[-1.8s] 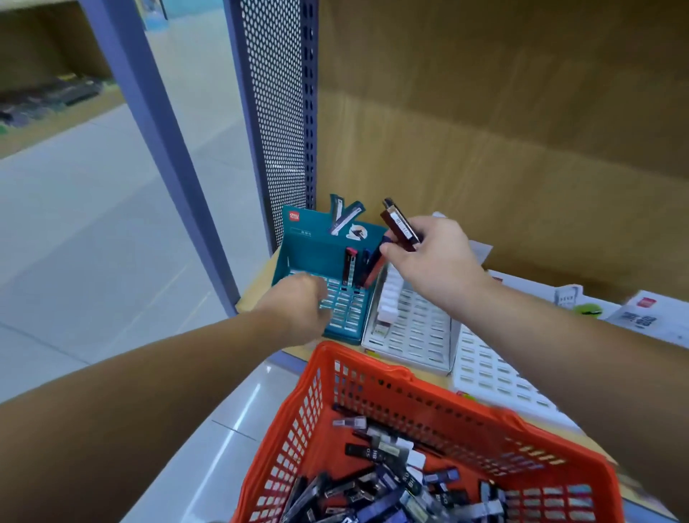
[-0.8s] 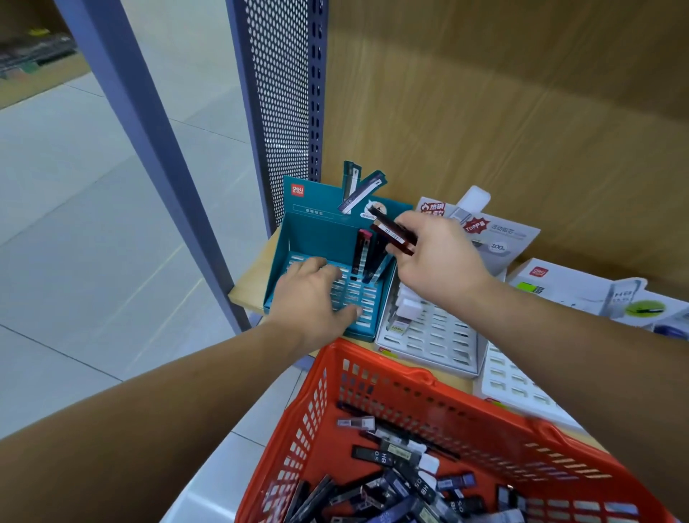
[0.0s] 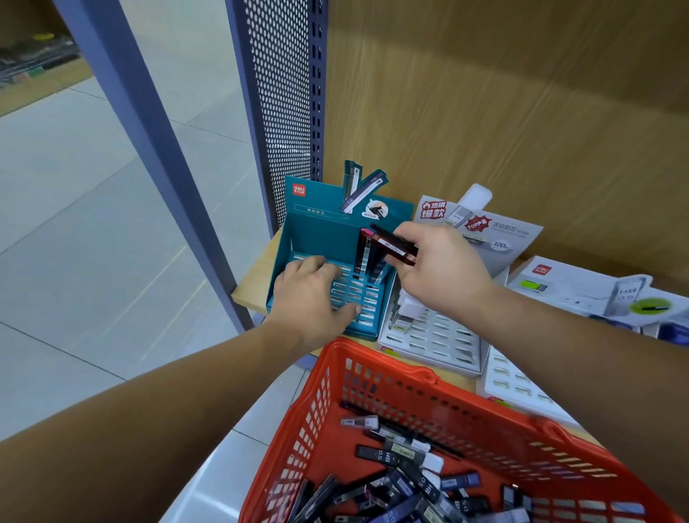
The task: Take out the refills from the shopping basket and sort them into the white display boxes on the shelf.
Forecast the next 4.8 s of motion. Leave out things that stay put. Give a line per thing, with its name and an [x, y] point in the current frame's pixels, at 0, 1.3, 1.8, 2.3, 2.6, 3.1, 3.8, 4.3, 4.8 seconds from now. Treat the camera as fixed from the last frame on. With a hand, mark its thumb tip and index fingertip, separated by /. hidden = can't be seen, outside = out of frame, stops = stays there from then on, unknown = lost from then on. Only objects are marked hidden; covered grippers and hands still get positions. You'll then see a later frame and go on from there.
dark red refill case with pink cap: hidden [405, 259] [363, 217] [359, 257] [364, 265] [367, 263] [368, 255] stops
dark red refill case with pink cap: [394, 247] [477, 220] [436, 212] [443, 266] [441, 273] [436, 264] [458, 258] [422, 227] [404, 266]
slim black refill case: hidden [464, 217] [426, 211] [431, 264] [427, 267] [422, 261] [395, 269] [390, 292] [375, 244]
left hand: [362, 300]/[339, 266] [358, 302]/[382, 257] [344, 224]/[339, 213] [348, 249]/[356, 241] [355, 258]/[361, 250] [360, 251]/[370, 240] [352, 251]/[351, 261] [358, 300]/[370, 300] [372, 263]/[350, 268]
right hand: [391, 258]/[389, 254] [447, 219]/[449, 249] [414, 214]/[415, 243] [422, 252]/[417, 258] [420, 258]/[419, 266] [425, 267]/[410, 264] [449, 266]/[427, 253] [426, 242]/[413, 237] [398, 286]/[408, 268]

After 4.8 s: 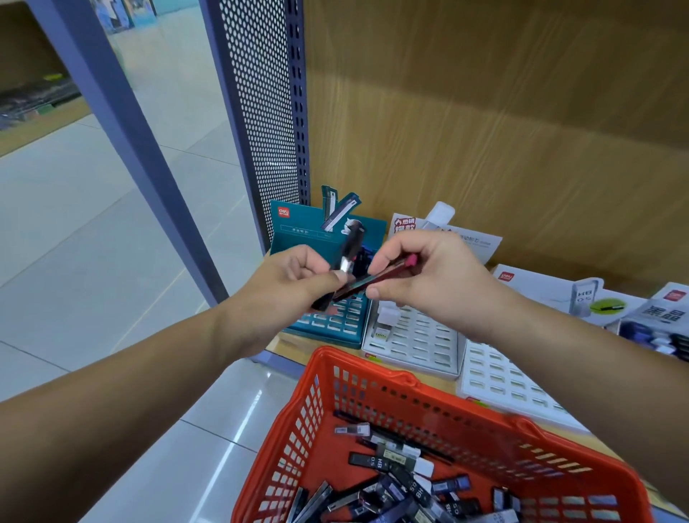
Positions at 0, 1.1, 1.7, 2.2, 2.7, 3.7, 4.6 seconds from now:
dark red refill case with pink cap: [375, 277] [342, 271] [348, 278] [348, 272] [351, 274] [347, 279] [347, 279]
slim black refill case: [347, 259] [314, 283] [315, 279] [328, 264] [333, 266] stops
left hand: [347, 276]/[328, 280] [320, 290]/[312, 285] [322, 288]/[314, 282] [321, 261]/[329, 253] [325, 262]/[337, 253] [340, 350]/[352, 346] outside/[383, 452]
right hand: [370, 295]/[377, 279] [351, 261]/[352, 259] [348, 265]/[350, 266] [346, 256]/[352, 246] [352, 260]/[352, 252] [408, 383]/[419, 378] outside/[470, 495]

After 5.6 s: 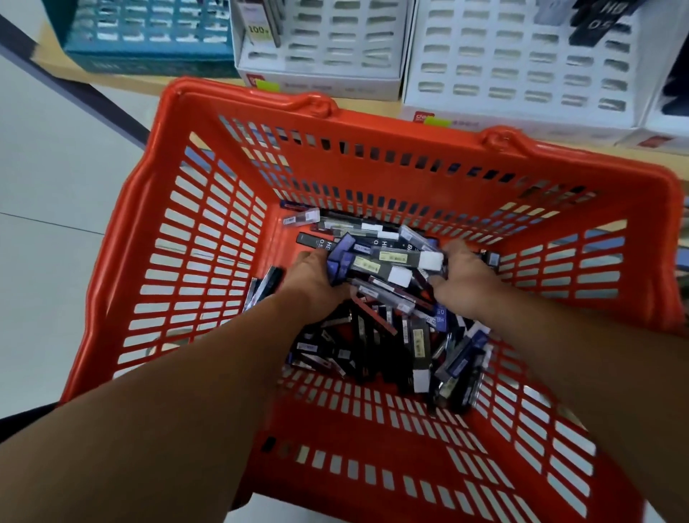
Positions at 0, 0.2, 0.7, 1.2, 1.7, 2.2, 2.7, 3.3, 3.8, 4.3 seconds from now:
dark red refill case with pink cap: hidden hidden [370, 245] [409, 101] hidden hidden hidden hidden outside outside
bunch of blue and black refill cases: [340, 259] [338, 253] [323, 228] outside hidden hidden hidden outside outside outside
blue refill case: hidden [442, 306] [459, 293] [677, 183] hidden hidden hidden hidden hidden hidden
left hand: [353, 291]/[336, 269] [343, 278]/[334, 262] [349, 251]/[336, 247] [310, 67]/[271, 114] unknown
right hand: [429, 277]/[439, 260] [439, 264]/[439, 248] [431, 256]/[428, 227] [531, 55]/outside unknown

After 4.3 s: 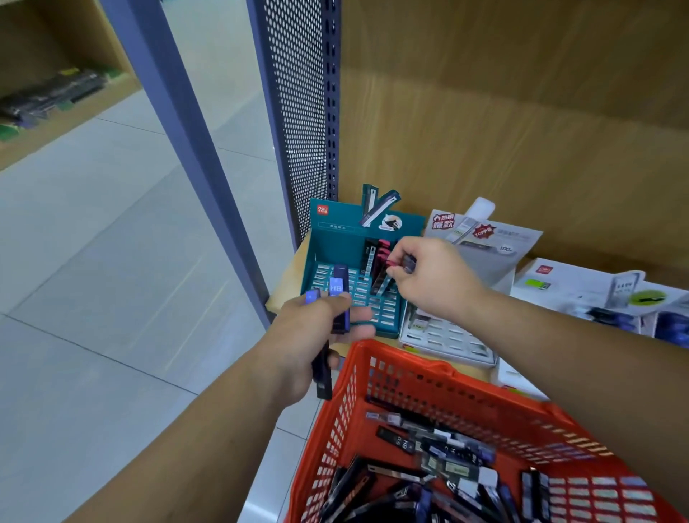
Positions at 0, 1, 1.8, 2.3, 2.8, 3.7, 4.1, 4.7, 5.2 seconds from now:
dark red refill case with pink cap: hidden [500, 416] [487, 402] [476, 327] [477, 335] [423, 299] [407, 280] [385, 287] [374, 284]
bunch of blue and black refill cases: [328, 313] [359, 281] [358, 294] [412, 324] [421, 343] [367, 322] [336, 309] [341, 319] [339, 319]
blue refill case: hidden [454, 379] [456, 356] [473, 284] [505, 279] [488, 333] hidden hidden hidden
translucent grey refill case: hidden [482, 400] [475, 369] [477, 304] [504, 296] hidden hidden hidden hidden
left hand: [346, 295]/[352, 298] [371, 253]/[382, 258] [390, 259]/[384, 275] [453, 323]/[452, 332] [467, 352]/[462, 350] [413, 320]/[400, 325] [373, 306]/[363, 312] [367, 323]/[369, 320] [366, 323]/[365, 316]
right hand: [392, 268]/[392, 269] [392, 328]/[393, 332] [409, 295]/[404, 296] [485, 226]/[477, 225] [515, 231]/[517, 239] [444, 276]/[436, 272] [431, 261]/[433, 265] [388, 275]/[395, 280] [387, 274]/[388, 272]

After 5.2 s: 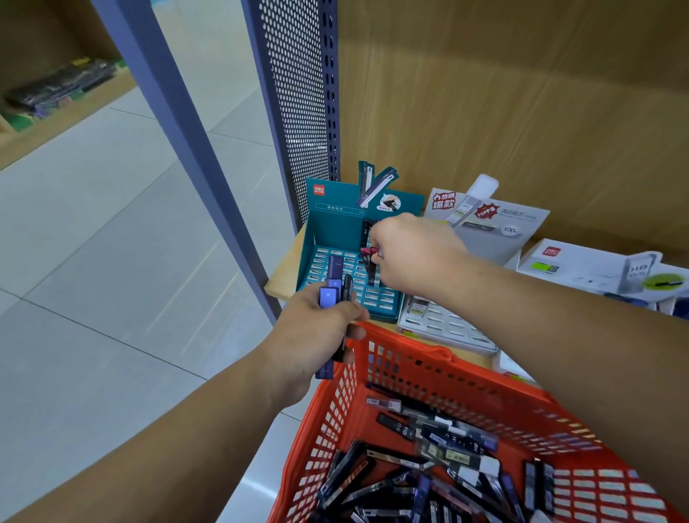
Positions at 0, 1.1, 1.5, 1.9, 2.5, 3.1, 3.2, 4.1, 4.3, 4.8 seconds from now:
bunch of blue and black refill cases: [333, 300] outside outside outside [678, 291] outside outside [612, 330] stops
blue refill case: hidden outside outside outside outside outside outside [655, 322] [647, 319] [644, 319]
translucent grey refill case: hidden hidden outside outside outside outside outside [644, 354] stops
left hand: [360, 304]/[360, 297] outside outside outside outside outside outside [668, 323]/[657, 336] [671, 320]/[660, 332] [676, 323]/[658, 332]
right hand: [384, 255]/[384, 253] outside outside outside outside outside outside [668, 331]/[676, 331] [653, 330]/[663, 333] [653, 325]/[654, 329]

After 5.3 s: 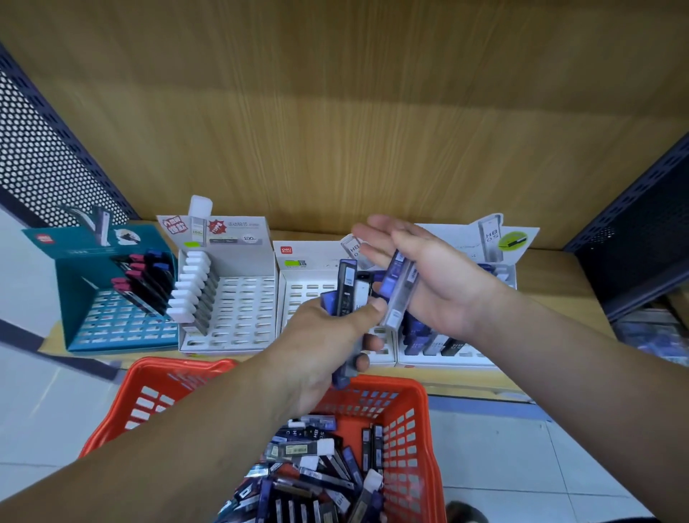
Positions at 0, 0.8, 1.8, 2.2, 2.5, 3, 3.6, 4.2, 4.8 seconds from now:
bunch of blue and black refill cases: [343, 307] [326, 285] [309, 271] [382, 279] [386, 293] [393, 297] [372, 292] [339, 298] [299, 278]
blue refill case: [394, 276] [377, 268] [355, 302] [395, 303] [395, 312] [393, 314] hidden hidden hidden
translucent grey refill case: [361, 299] [346, 281] hidden hidden hidden hidden [388, 301] [369, 314] [388, 301]
translucent grey refill case: [402, 297] [409, 298] [438, 326] [502, 351] [491, 339] [484, 334] [456, 262] [417, 264] [417, 250]
blue refill case: hidden hidden hidden hidden hidden hidden hidden [379, 283] [334, 275]
left hand: [385, 297]/[381, 308] [361, 280]/[364, 304] [333, 288]/[324, 288] [374, 297]/[389, 294] [374, 305]/[392, 301] [371, 305]/[389, 305] [405, 309]/[400, 314] [375, 299]/[378, 306] [327, 288]/[317, 296]
right hand: [392, 230]/[366, 225] [406, 224]/[390, 245] [417, 302]/[401, 287] [470, 309]/[464, 325] [467, 300]/[454, 310] [466, 316]/[453, 316] [419, 260]/[434, 288] [391, 270]/[389, 286] [404, 260]/[389, 267]

